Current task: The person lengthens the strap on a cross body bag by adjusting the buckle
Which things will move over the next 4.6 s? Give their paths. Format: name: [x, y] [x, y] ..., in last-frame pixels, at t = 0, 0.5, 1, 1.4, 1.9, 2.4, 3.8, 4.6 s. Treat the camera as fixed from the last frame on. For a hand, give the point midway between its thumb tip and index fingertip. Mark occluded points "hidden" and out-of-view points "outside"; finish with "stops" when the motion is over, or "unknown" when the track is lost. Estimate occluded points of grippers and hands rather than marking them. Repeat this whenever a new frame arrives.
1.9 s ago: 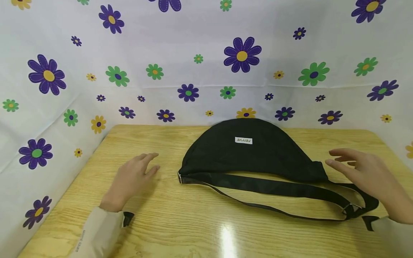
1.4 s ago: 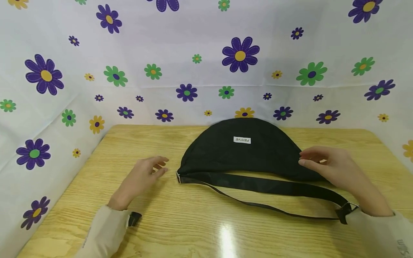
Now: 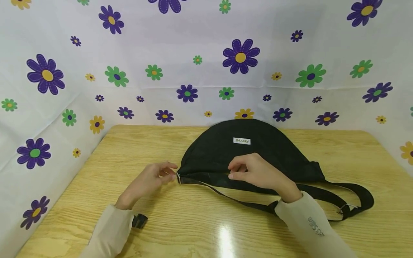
left hand: [179, 171] [180, 170] [182, 170] [182, 169] [185, 167] [187, 165] [191, 165] [192, 167]
right hand: [230, 173] [217, 177] [211, 181] [208, 181] [210, 174] [209, 172] [207, 167] [204, 168]

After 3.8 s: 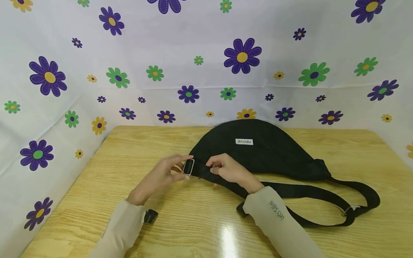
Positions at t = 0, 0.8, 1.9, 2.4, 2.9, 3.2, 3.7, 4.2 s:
left hand: [192, 166] [194, 168] [197, 172] [198, 172] [197, 169] [197, 168] [201, 174] [200, 171]
right hand: [209, 168] [205, 169] [202, 170] [200, 170] [207, 169] [210, 172] [203, 172] [210, 173]

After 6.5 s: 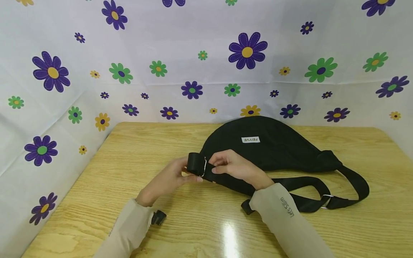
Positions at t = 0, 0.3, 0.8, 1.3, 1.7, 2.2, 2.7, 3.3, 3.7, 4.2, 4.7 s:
left hand: [204, 172] [205, 174] [205, 169] [204, 168] [204, 166] [204, 167] [205, 169] [204, 168] [199, 164] [195, 164] [194, 165]
right hand: [211, 169] [211, 168] [207, 163] [202, 163] [203, 164] [207, 166] [203, 166] [211, 167] [222, 164] [234, 165] [240, 165]

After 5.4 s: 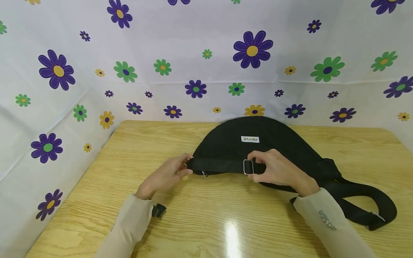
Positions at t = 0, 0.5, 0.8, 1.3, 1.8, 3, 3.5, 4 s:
left hand: [195, 165] [198, 162] [220, 162] [242, 164] [245, 164] stops
right hand: [248, 168] [247, 166] [247, 167] [246, 167] [246, 166] [262, 166] [264, 169] [260, 167]

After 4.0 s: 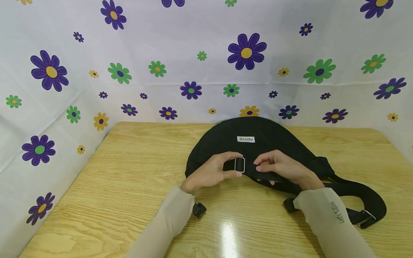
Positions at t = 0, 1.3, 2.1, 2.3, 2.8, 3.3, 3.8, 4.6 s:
right hand: [254, 168] [255, 169] [252, 168] [249, 166] [254, 169] [256, 171] [254, 167] [247, 164]

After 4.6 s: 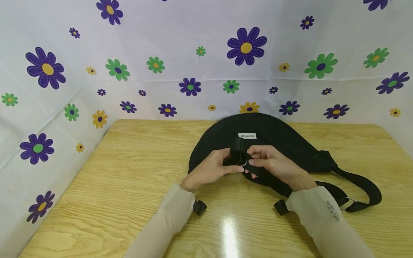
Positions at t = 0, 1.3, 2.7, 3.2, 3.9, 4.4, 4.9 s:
left hand: [245, 163] [240, 159] [240, 161] [239, 161] [230, 160] [225, 162] [221, 161]
right hand: [247, 161] [239, 156] [246, 159] [250, 158] [262, 160] [267, 164] [269, 166]

